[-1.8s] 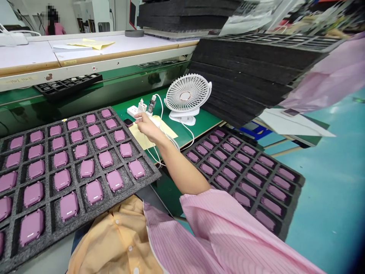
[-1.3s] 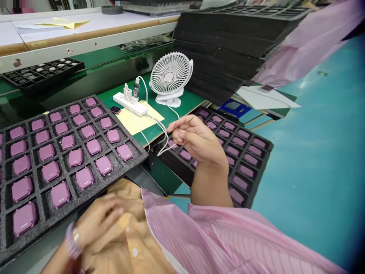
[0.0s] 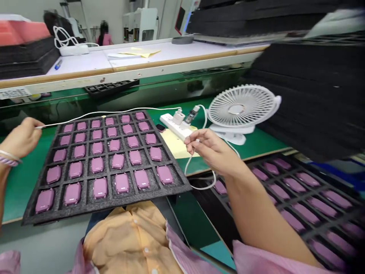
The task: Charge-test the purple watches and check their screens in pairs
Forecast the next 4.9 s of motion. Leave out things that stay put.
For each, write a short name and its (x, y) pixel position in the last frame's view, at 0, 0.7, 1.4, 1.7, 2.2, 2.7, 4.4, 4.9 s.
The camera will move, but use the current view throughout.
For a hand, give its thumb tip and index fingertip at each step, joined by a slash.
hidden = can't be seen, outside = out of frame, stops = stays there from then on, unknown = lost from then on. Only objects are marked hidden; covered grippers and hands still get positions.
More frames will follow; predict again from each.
white charging cable: (108, 113) (117, 132) (112, 121) (112, 121) (109, 121) (114, 119) (97, 118) (100, 117)
white charging cable: (191, 167) (190, 165) (165, 128) (161, 125) (153, 120) (152, 119) hidden (149, 115)
left hand: (43, 127)/(43, 126) (70, 129)/(71, 129) (67, 121)/(67, 120) (71, 119)/(72, 125) (74, 122)/(69, 128) (82, 125)/(80, 126) (88, 120)/(83, 126) (96, 120)/(92, 121)
right hand: (188, 146)/(190, 140) (158, 121)/(159, 121) (142, 119)/(140, 116) (140, 115)/(140, 115) (131, 112)/(140, 118) (137, 113)/(138, 117) (123, 113)/(124, 118) (123, 114)/(117, 114)

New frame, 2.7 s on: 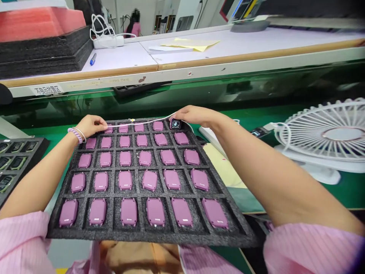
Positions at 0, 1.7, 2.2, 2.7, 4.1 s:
white charging cable: (143, 123) (123, 119) (126, 119) (137, 119) (136, 118)
white charging cable: (190, 127) hidden (187, 123) stops
left hand: (107, 127)/(104, 127) (113, 121)/(107, 126) (122, 123)/(117, 123) (124, 130)/(125, 125) (121, 119)/(120, 126)
right hand: (171, 117)/(170, 123) (154, 116)/(153, 122) (153, 117)/(146, 117) (146, 126)/(142, 125) (150, 120)/(146, 123)

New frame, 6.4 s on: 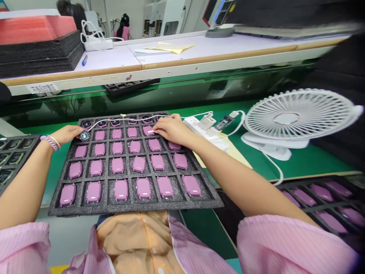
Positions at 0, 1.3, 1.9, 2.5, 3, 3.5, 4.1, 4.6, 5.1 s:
white charging cable: (125, 119) (126, 123) (123, 119) (123, 117) (123, 118) (122, 118) (133, 120) (130, 116) (132, 113)
white charging cable: (153, 132) hidden (168, 124) (167, 120) (165, 120) (150, 119) (179, 145) hidden hidden
left hand: (87, 129)/(85, 135) (88, 131)/(82, 133) (102, 140)/(102, 136) (109, 141)/(103, 134) (99, 126)/(100, 136) (102, 127)/(101, 128) (117, 137)/(119, 129) (123, 126)/(118, 127) (121, 127)/(111, 134)
right hand: (155, 130)/(153, 133) (154, 126)/(152, 129) (137, 131)/(136, 135) (137, 126)/(134, 130) (137, 129)/(133, 131) (155, 118)/(150, 120) (184, 144)/(180, 148) (178, 137)/(173, 140) (177, 139)/(173, 140)

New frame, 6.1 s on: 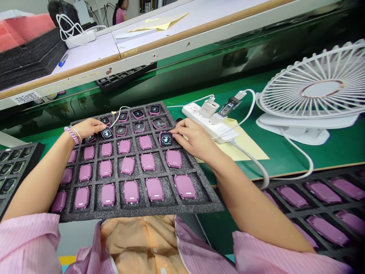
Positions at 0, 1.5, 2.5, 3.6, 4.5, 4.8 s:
white charging cable: (120, 112) (120, 112) (120, 114) (109, 112) (120, 132) (117, 136)
white charging cable: hidden (156, 118) (142, 127) (179, 122) (179, 122) (149, 132)
purple watch: (140, 127) (140, 127) (137, 139) (142, 126) (141, 127) (140, 129)
left hand: (110, 129)/(106, 133) (111, 126)/(106, 134) (107, 127)/(108, 133) (101, 116)/(96, 117) (73, 160)/(76, 154) (68, 148)/(71, 145)
right hand: (172, 134)/(167, 136) (160, 118)/(155, 119) (149, 125)/(145, 128) (147, 121)/(143, 122) (146, 121)/(143, 124) (154, 131)/(153, 133)

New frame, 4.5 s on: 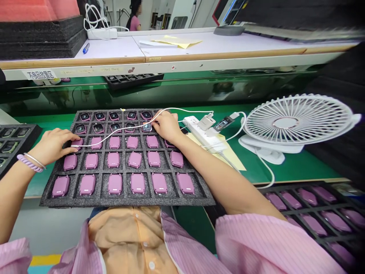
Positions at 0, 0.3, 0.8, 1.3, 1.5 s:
white charging cable: (128, 128) (124, 131) (125, 138) (121, 126) (128, 122)
white charging cable: (182, 128) (156, 132) (171, 133) (187, 133) hidden
purple watch: (76, 143) (76, 136) (77, 143) (77, 144) hidden
left hand: (78, 147)/(79, 142) (76, 133)/(77, 131) (82, 135)/(82, 140) (77, 121)/(76, 122) (100, 144)/(98, 144)
right hand: (153, 122)/(149, 124) (162, 131)/(159, 134) (161, 137)/(158, 140) (158, 139)/(154, 141) (158, 138)/(153, 140)

